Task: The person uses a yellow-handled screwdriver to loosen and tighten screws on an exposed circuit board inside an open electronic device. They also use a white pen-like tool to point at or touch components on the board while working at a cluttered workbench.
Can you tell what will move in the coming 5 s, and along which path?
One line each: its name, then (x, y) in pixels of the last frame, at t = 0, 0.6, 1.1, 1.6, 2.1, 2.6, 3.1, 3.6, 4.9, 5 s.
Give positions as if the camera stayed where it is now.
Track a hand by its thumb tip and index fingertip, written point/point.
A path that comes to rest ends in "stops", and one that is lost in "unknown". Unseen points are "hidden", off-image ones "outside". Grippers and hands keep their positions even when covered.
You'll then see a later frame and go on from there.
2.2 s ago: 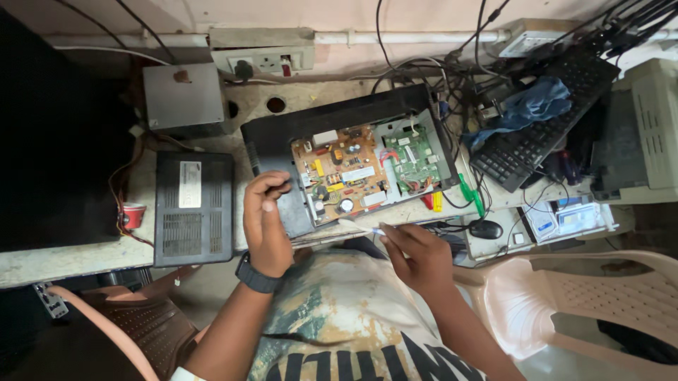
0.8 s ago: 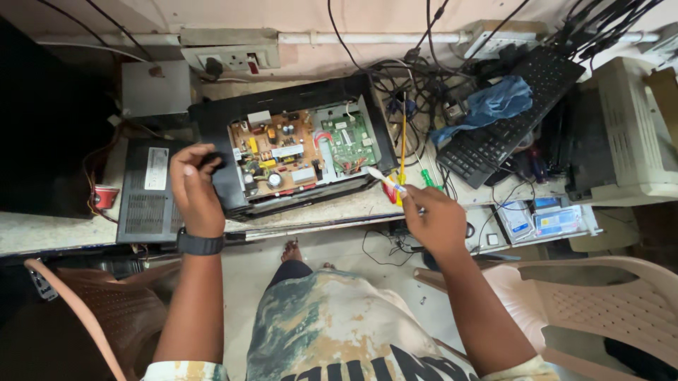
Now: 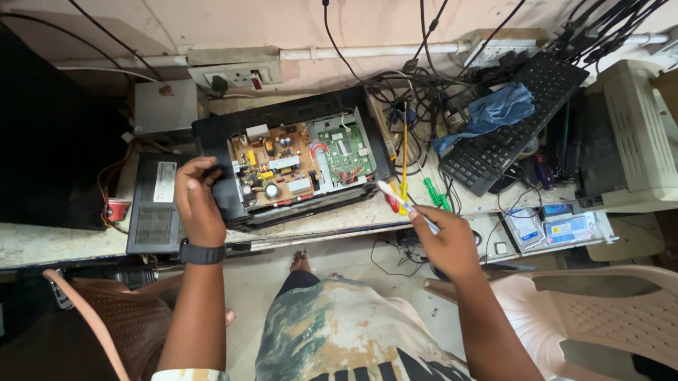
white toothbrush: (407, 205) (416, 148) (386, 150) stops
left hand: (190, 180)/(207, 166) (173, 176)/(196, 162) (187, 166)/(207, 156) (207, 154)/(215, 142) (207, 156)/(211, 141) (206, 157)/(209, 144) (202, 157)/(207, 144) (195, 154)/(207, 143) (229, 145)/(217, 126) (226, 144)/(216, 127)
right hand: (411, 214)/(412, 206) (421, 162)/(428, 156) (404, 125)/(408, 120) (339, 123)/(342, 115) (345, 126)/(346, 120) (344, 124)/(346, 119) (354, 102)/(355, 95) (323, 125)/(318, 119) (343, 96)/(344, 84) (339, 95)/(341, 76)

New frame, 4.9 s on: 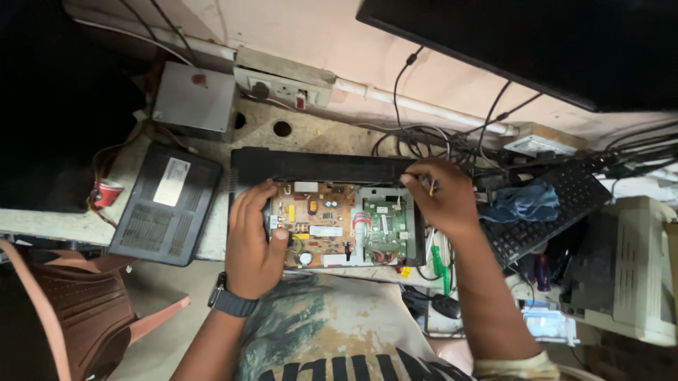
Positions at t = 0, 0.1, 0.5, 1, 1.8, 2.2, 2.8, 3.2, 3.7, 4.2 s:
left hand: (285, 226)/(272, 189) (283, 225)/(271, 190) (328, 248)/(312, 196) (268, 248)/(248, 212) (296, 225)/(256, 184) (297, 224)/(257, 184) (294, 224)/(256, 185) (292, 223)/(255, 183) (289, 225)/(251, 184) (269, 226)/(238, 183)
right hand: (406, 180)/(412, 169) (407, 185)/(417, 168) (345, 227)/(347, 207) (315, 196)/(314, 180) (289, 192)/(293, 178) (296, 193)/(293, 183) (295, 190)/(293, 179) (298, 190)/(297, 181) (287, 192)/(283, 169) (312, 187)/(314, 163)

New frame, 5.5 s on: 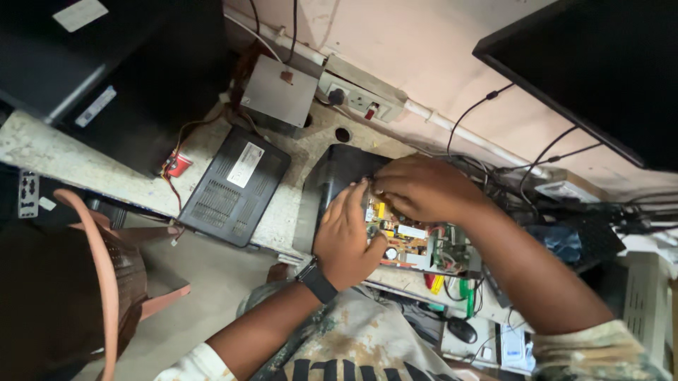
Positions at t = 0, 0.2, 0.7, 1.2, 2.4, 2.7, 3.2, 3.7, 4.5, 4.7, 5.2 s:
left hand: (379, 233)/(359, 182) (377, 230)/(357, 182) (376, 226)/(353, 182) (374, 225)/(362, 185) (376, 218)/(363, 182) (375, 217)/(364, 182) (374, 218)/(365, 181) (374, 219)/(361, 181) (365, 218)/(351, 182) (370, 218)/(356, 181) (351, 215)/(341, 179)
right hand: (392, 201)/(380, 190) (389, 202)/(384, 192) (388, 198)/(389, 189) (388, 202)/(391, 192) (382, 193)/(381, 181) (384, 193)/(380, 180) (384, 193)/(382, 180) (380, 193)/(374, 177) (373, 193)/(369, 184) (376, 193)/(370, 184) (405, 182)/(396, 163)

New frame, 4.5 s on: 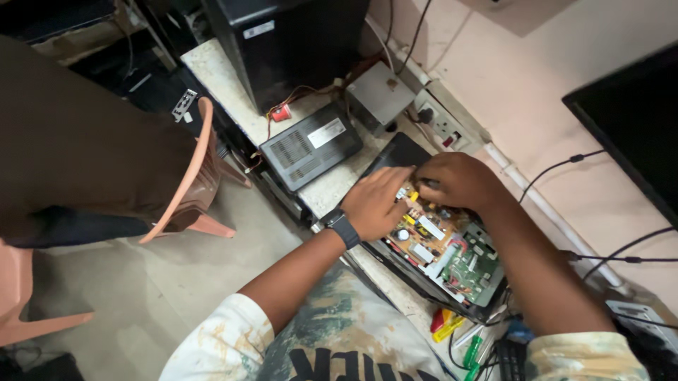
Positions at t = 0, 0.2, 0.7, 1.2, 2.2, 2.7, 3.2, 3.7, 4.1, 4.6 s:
yellow-handled screwdriver: (448, 328) (448, 328) (448, 328) (448, 328) (448, 328) (476, 316) outside outside outside (643, 222)
left hand: (404, 202)/(408, 167) (409, 204)/(413, 167) (393, 192)/(401, 161) (399, 192)/(414, 173) (409, 217)/(422, 194) (408, 218)/(421, 195) (404, 216)/(417, 194) (454, 251)/(493, 226) (465, 223)/(485, 217) (450, 209)/(467, 206)
right hand: (421, 190)/(421, 182) (424, 191)/(423, 181) (455, 189)/(456, 170) (433, 195)/(447, 196) (480, 355)/(483, 355) (439, 331)/(439, 336) outside outside outside (626, 216)/(627, 195)

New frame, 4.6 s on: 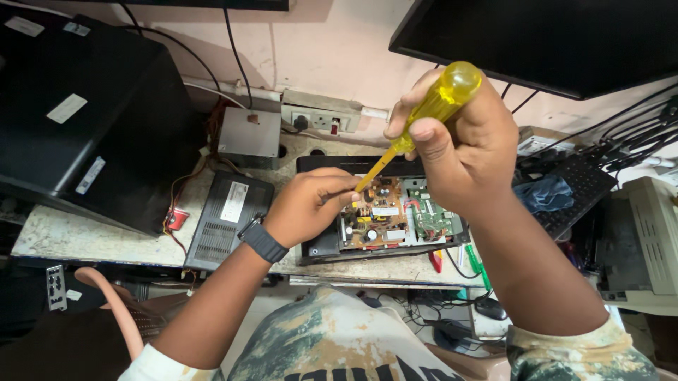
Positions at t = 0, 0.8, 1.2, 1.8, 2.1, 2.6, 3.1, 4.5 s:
yellow-handled screwdriver: (413, 131) (401, 142) (397, 150) (395, 136) (397, 138) (411, 148) (415, 124) (392, 138)
left hand: (354, 195)/(362, 182) (352, 197)/(362, 186) (352, 198)/(360, 188) (349, 198)/(356, 185) (350, 199)/(355, 186) (355, 203)/(354, 191) (357, 195)/(355, 185) (359, 190)/(347, 181)
right hand: (419, 124)/(415, 107) (418, 143)/(410, 116) (401, 153)/(407, 118) (414, 143)/(388, 129) (427, 148)/(390, 135) (491, 121)/(432, 168) (415, 138)/(389, 163) (405, 129)/(364, 146)

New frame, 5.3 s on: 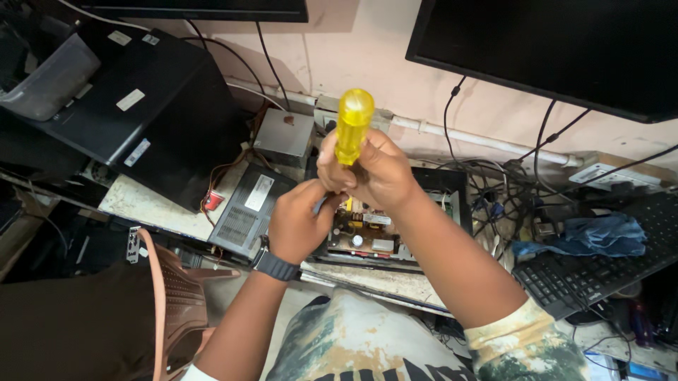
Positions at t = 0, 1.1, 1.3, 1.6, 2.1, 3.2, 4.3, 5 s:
yellow-handled screwdriver: (349, 151) (334, 140) (334, 141) (331, 146) (346, 130) (337, 155) (333, 141) (372, 157)
right hand: (367, 138)/(322, 156) (338, 158)/(324, 144) (324, 169)/(338, 156) (333, 165)/(326, 148) (330, 164)/(329, 144) (338, 173)/(324, 165) (324, 179)/(333, 156) (335, 188)/(347, 155)

